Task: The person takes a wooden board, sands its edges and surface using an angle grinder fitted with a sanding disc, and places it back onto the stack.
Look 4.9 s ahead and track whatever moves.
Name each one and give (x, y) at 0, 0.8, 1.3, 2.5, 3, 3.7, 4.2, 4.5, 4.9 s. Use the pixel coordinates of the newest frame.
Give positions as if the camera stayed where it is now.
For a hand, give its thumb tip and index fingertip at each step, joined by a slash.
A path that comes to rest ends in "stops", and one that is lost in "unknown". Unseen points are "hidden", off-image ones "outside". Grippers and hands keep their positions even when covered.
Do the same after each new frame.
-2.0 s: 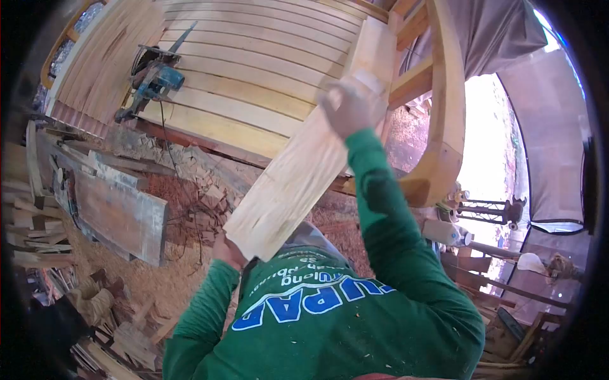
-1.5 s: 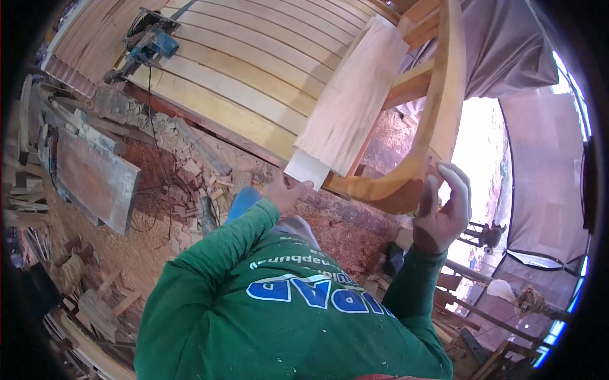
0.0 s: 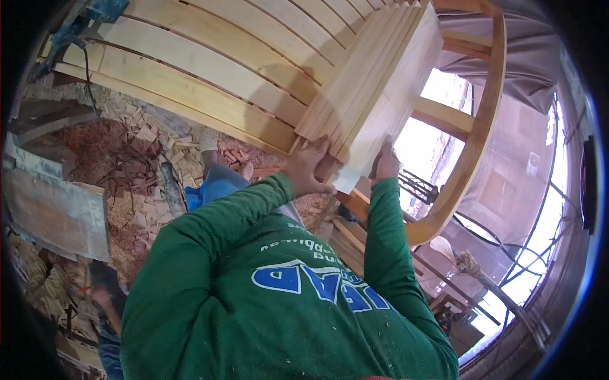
pale curved wooden board with tenons: (390, 97) (394, 86) (388, 88) (394, 101) (397, 84) stops
left hand: (333, 192)/(326, 139) (334, 176)/(330, 176) (334, 168)/(327, 157) (342, 186)/(320, 166) (342, 186)/(320, 156) (172, 242)/(161, 234) (180, 266)/(178, 263) (182, 283)/(180, 280) (155, 277)/(155, 275)
right hand: (386, 139)/(378, 148) (386, 137)/(373, 144) (381, 129)/(373, 133) (382, 149)/(369, 145) (375, 138)/(358, 142) (344, 184)/(369, 165) (329, 169)/(346, 150) (335, 160)/(363, 145) (297, 188)/(313, 176)

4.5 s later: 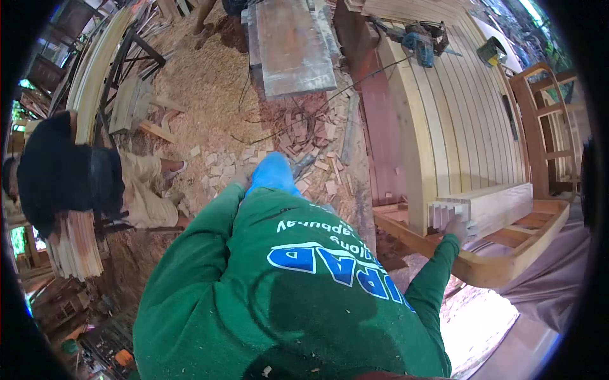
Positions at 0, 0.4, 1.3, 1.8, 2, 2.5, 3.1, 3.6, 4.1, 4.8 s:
left hand: (252, 182)/(249, 182) (237, 156)/(233, 159) (201, 129)/(204, 129) (211, 83)/(209, 85) (222, 58)/(223, 61) outside (271, 1)/outside outside outside outside
right hand: (458, 214)/(473, 221) (435, 204)/(442, 211) (294, 123)/(294, 128) (311, 101)/(310, 106) (308, 106)/(307, 109) (259, 106)/(261, 114) (302, 13)/(298, 20) outside outside (257, 18)/(258, 25)

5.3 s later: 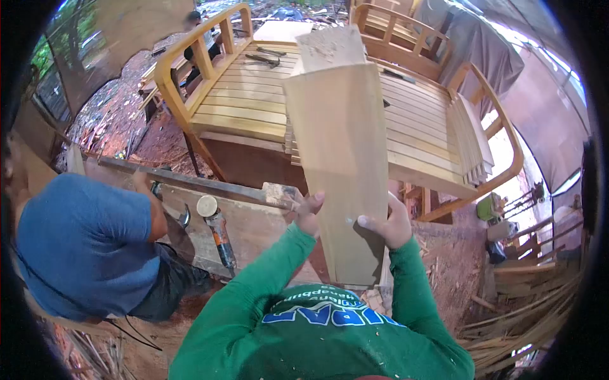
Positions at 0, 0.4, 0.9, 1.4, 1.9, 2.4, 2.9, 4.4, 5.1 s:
pale curved wooden board with tenons: (343, 161) (325, 215) (324, 257) (333, 252) (338, 254) (338, 254) (327, 251) (314, 251) (314, 251)
orange and grey angle grinder with sanding disc: (218, 231) (218, 231) (215, 225) (217, 243) (378, 257) (421, 265) (349, 268) (395, 262) (275, 242)
left hand: (323, 192)/(340, 182) (258, 246)/(254, 241) (233, 246)/(221, 246) (231, 263)/(225, 254) (345, 302)/(345, 280) (373, 307)/(373, 292) (249, 251)/(242, 230) (253, 244)/(248, 236) (250, 247)/(253, 237)
right hand: (360, 221)/(367, 194) (356, 254)/(367, 237) (345, 268)/(350, 257) (333, 257)/(337, 239) (369, 251)/(363, 247) (403, 268)/(410, 257) (344, 277)/(358, 267) (393, 274)/(396, 266) (288, 259)/(296, 250)

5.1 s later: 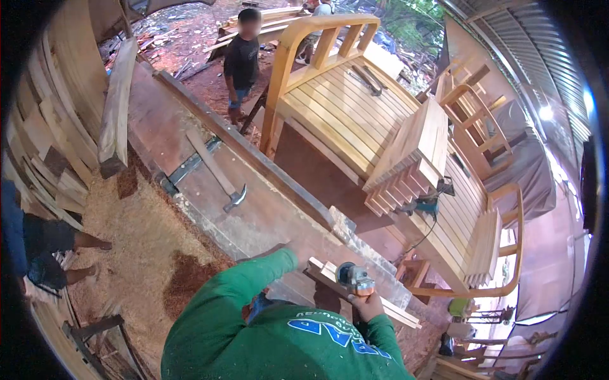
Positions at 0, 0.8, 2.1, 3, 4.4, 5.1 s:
pale curved wooden board with tenons: (362, 294) (362, 298) (365, 296) (358, 299) (359, 298) (383, 310)
orange and grey angle grinder with sanding disc: (360, 285) (401, 317) (353, 290) (418, 335) (399, 323) outside
left hand: (304, 267)/(310, 257) (307, 258)/(308, 255) (313, 266)/(313, 260) (302, 259)/(307, 253) (297, 259)/(301, 251) (371, 318)/(386, 297)
right hand: (350, 298)/(355, 291) (394, 322)/(397, 321) (350, 304)/(358, 301) (409, 339)/(412, 338) (389, 332)/(394, 330) outside

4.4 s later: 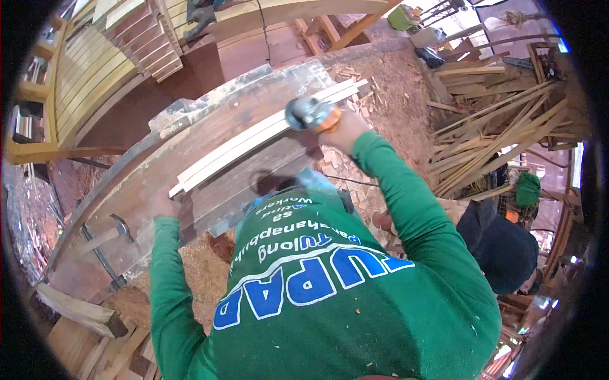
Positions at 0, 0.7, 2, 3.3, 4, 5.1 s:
pale curved wooden board with tenons: (265, 135) (292, 120) (273, 126) (270, 129) (351, 99) (351, 99)
orange and grey angle grinder with sanding disc: (321, 117) (411, 155) (358, 97) (353, 94) (392, 125) (402, 143)
left hand: (180, 195)/(174, 186) (291, 143)/(274, 109) (247, 110)/(240, 121) (247, 111)/(238, 119) (547, 141)/(549, 131) (513, 160)/(540, 138)
right hand: (320, 140)/(328, 127) (402, 164)/(407, 157) (358, 109)/(363, 102) (356, 105)/(359, 100) (392, 135)/(393, 131) (400, 154)/(401, 148)

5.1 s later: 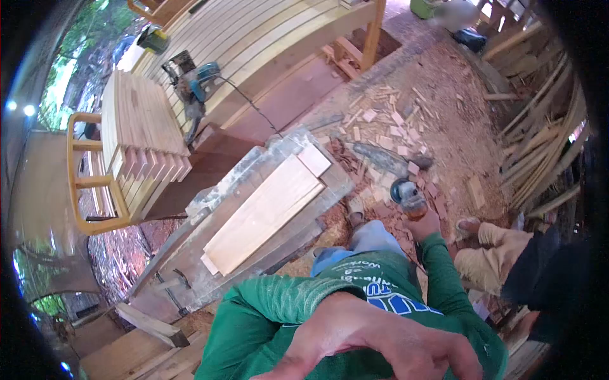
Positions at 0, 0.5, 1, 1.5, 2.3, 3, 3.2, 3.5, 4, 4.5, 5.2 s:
orange and grey angle grinder with sanding disc: (412, 203) (397, 191) (348, 169) (336, 160) (323, 154) (332, 164) (325, 153) (325, 144) (336, 164) (327, 151) (336, 167)
left hand: outside (286, 369)/(336, 377) (241, 201)/(241, 203) (238, 205)/(238, 208) stops
right hand: (407, 220)/(412, 209) (391, 208)/(397, 195) (348, 188)/(357, 175) (338, 178)/(345, 166) (322, 174)/(328, 161) (330, 180)/(339, 167) (322, 173)/(331, 159) (327, 162)/(335, 149) (333, 181)/(340, 165) (326, 170)/(334, 156) (335, 184)/(341, 168)

